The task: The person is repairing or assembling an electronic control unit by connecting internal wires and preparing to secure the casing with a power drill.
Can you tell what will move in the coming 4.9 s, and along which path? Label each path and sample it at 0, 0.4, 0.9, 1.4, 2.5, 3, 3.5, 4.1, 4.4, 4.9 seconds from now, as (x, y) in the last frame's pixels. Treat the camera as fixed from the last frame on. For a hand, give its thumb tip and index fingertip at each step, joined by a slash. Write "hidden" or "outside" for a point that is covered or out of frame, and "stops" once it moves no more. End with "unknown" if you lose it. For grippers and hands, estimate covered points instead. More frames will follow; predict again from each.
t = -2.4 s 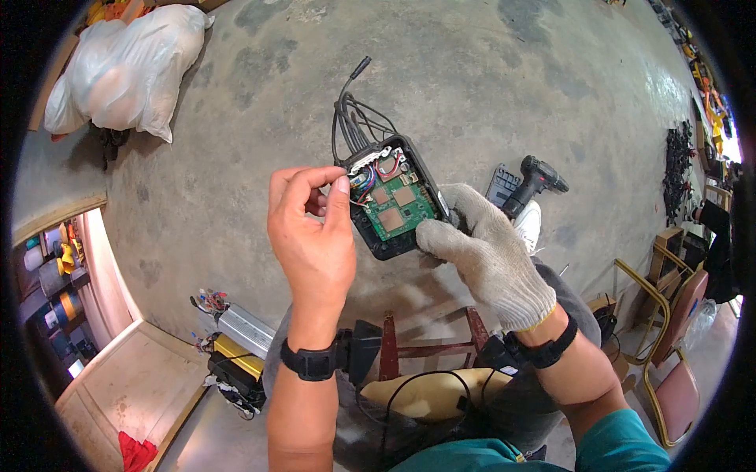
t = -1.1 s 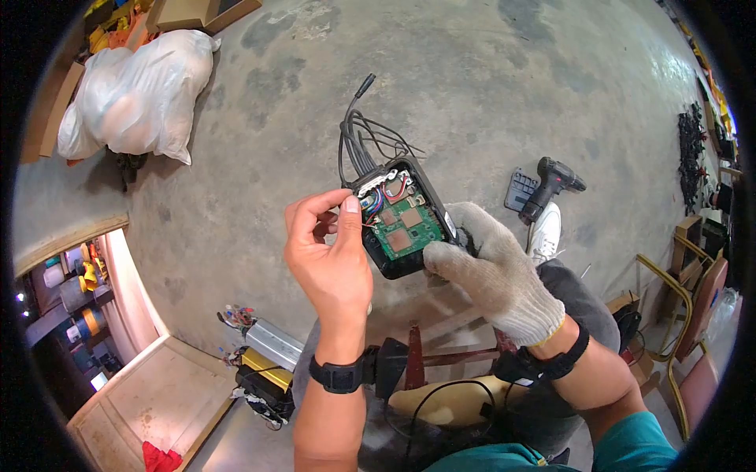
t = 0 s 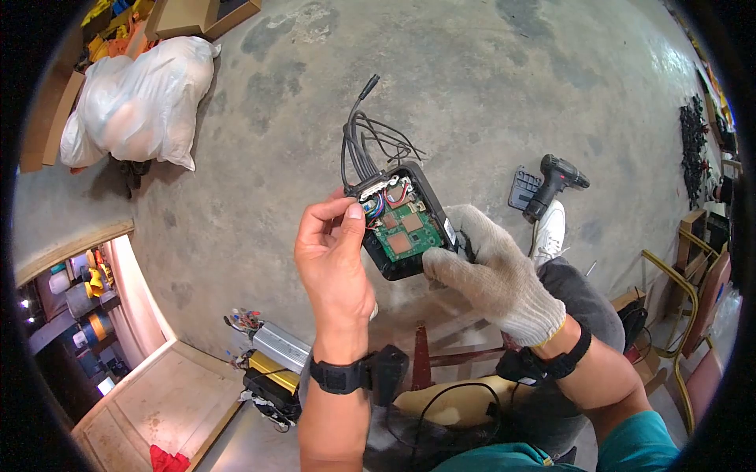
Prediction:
black control unit with green circuit board and cables: (400, 223) (399, 225) (396, 229) (396, 235) (406, 253) (403, 254) (404, 250) (403, 245) (403, 242) (399, 233)
left hand: (353, 208)/(346, 201) (351, 208)/(344, 201) (354, 209)/(346, 201) (354, 213)/(349, 208) (361, 231)/(354, 223) (353, 234)/(346, 219) (355, 228)/(347, 222) (359, 221)/(348, 215) (360, 218)/(352, 212) (355, 210)/(349, 202)
right hand: (428, 261)/(429, 233) (425, 264)/(427, 235) (419, 269)/(423, 242) (419, 278)/(425, 249) (430, 300)/(435, 260) (425, 300)/(430, 262) (427, 298)/(428, 264) (422, 291)/(431, 259) (422, 289)/(428, 257) (421, 278)/(422, 253)

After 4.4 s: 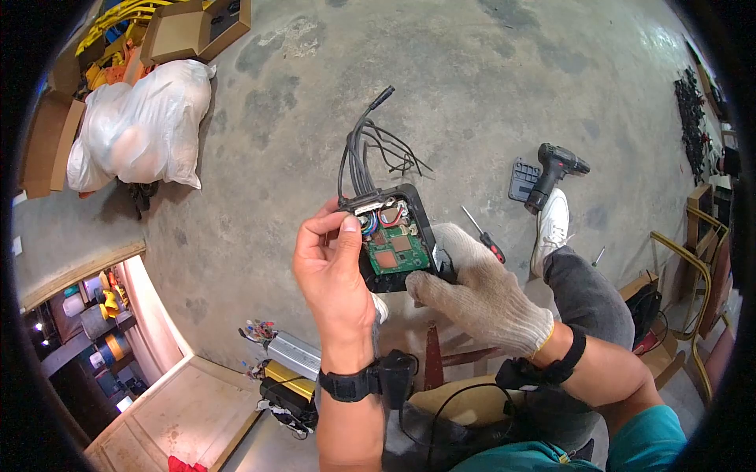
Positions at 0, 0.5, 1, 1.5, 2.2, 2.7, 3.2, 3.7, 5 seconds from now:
black control unit with green circuit board and cables: (391, 238) (386, 230) (385, 230) (382, 233) (381, 234) (381, 236) (380, 236) (378, 237) (486, 121)
left hand: (349, 219)/(341, 214) (343, 212)/(337, 205) (344, 213)/(337, 208) (338, 214)/(324, 206) (335, 212)/(333, 193) (336, 216)/(335, 196) (334, 217)/(334, 198) (335, 217)/(333, 199) (284, 222)/(289, 214)
right hand: (412, 283)/(419, 252) (410, 272)/(412, 249) (407, 272)/(418, 254) (409, 275)/(416, 249) (408, 273)/(411, 258) (409, 274)/(413, 255) (408, 274)/(406, 255) (407, 275)/(405, 255) (505, 160)/(490, 143)

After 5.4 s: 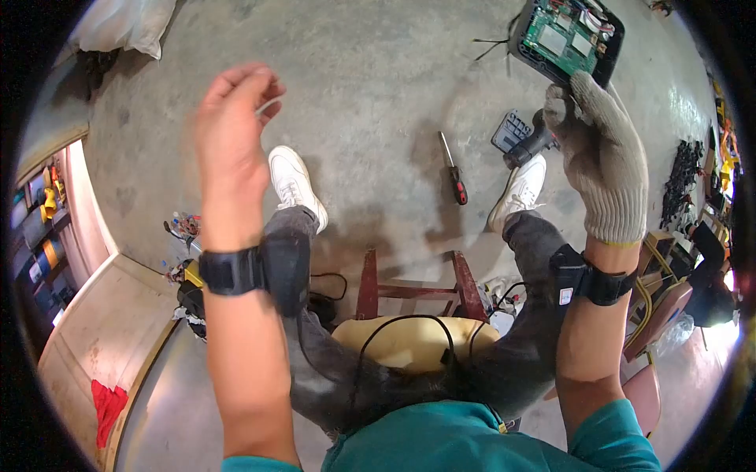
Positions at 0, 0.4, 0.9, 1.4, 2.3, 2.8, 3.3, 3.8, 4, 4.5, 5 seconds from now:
black control unit with green circuit board and cables: (566, 39) (556, 59) (552, 71) (504, 61) (415, 89) (409, 92) (411, 91) (408, 99) (415, 97) stops
left hand: (252, 72)/(255, 65) (324, 150)/(322, 148) (340, 142)/(332, 145) (331, 113)/(328, 110) (367, 39)/(361, 28) (395, 52)/(387, 43) (397, 47)/(386, 42) (406, 53)/(404, 39) (404, 55)/(403, 41) (403, 60)/(408, 41) (393, 53)/(403, 37)
right hand: (589, 82)/(572, 70) (573, 99)/(556, 73) (584, 132)/(564, 105) (537, 104)/(520, 86) (456, 136)/(440, 114) (431, 144)/(426, 117) (435, 144)/(433, 115) (430, 149)/(438, 123) (436, 146)/(442, 127) (441, 147)/(449, 137) (442, 151)/(446, 136)

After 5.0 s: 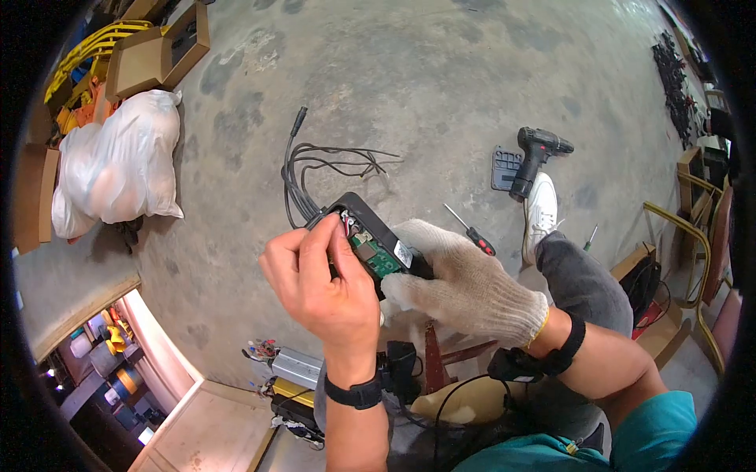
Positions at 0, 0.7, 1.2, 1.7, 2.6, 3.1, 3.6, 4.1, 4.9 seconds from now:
left hand: (330, 228)/(327, 217) (333, 229)/(326, 222) (331, 227)/(321, 224) (334, 232)/(328, 218) (318, 226)/(278, 206) (327, 228)/(287, 210) (326, 227)/(293, 210) stops

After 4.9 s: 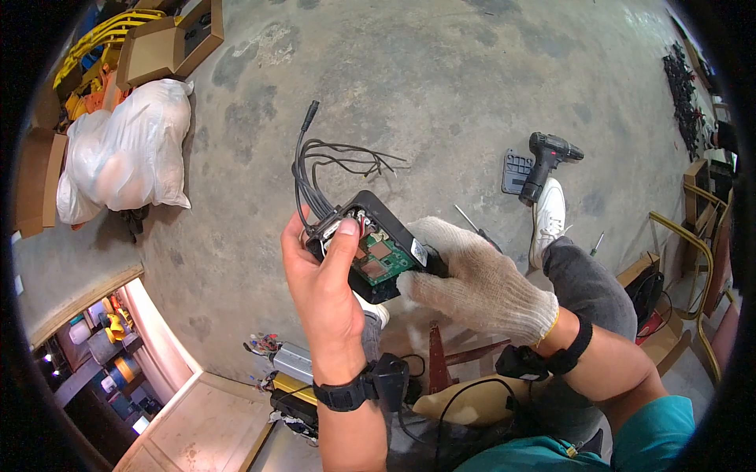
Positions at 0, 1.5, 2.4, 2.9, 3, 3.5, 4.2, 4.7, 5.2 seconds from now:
black control unit with green circuit board and cables: (370, 248) (369, 240) (371, 241) (368, 249) (361, 255) (348, 263) (364, 258) (375, 273) (369, 265)
black cordless drill: (547, 159) (547, 159) (547, 159) (547, 159) (547, 159) (546, 160) (558, 151) (571, 219) (496, 243)
left hand: (344, 221)/(313, 204) (316, 226)/(319, 208) (317, 225)/(322, 210) (311, 231)/(318, 206) (306, 234)/(317, 210) (288, 241)/(297, 222) (316, 236)/(320, 218) (333, 244)/(341, 227) (331, 238)/(338, 225)
right hand: (407, 281)/(421, 256) (409, 278)/(410, 246) (410, 279)/(410, 251) (413, 288)/(417, 266) (418, 297)/(416, 271) (537, 169)/(544, 180) (544, 147)/(550, 152) (551, 242)/(532, 193) (491, 285)/(478, 242)

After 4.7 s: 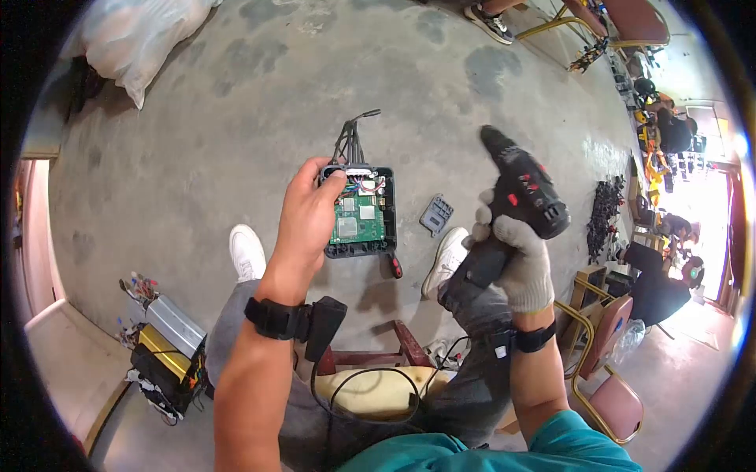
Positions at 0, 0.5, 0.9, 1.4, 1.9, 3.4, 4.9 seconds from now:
black control unit with green circuit board and cables: (356, 211) (342, 209) (335, 217) (325, 217) (329, 218) (329, 217) (333, 213)
black cordless drill: (515, 209) (475, 206) (456, 227) (441, 242) (440, 242) (437, 241) (430, 242)
left hand: (337, 172)/(344, 165) (326, 172)/(329, 167) (322, 183)/(327, 177) (316, 183)/(319, 178) (322, 180)/(324, 176) (322, 180)/(320, 178) (327, 186)/(321, 177)
right hand: (499, 221)/(488, 196) (452, 239)/(443, 214) (442, 270)/(428, 243) (423, 290)/(414, 258) (420, 294)/(415, 262) (419, 294)/(411, 262) (412, 290)/(408, 250)

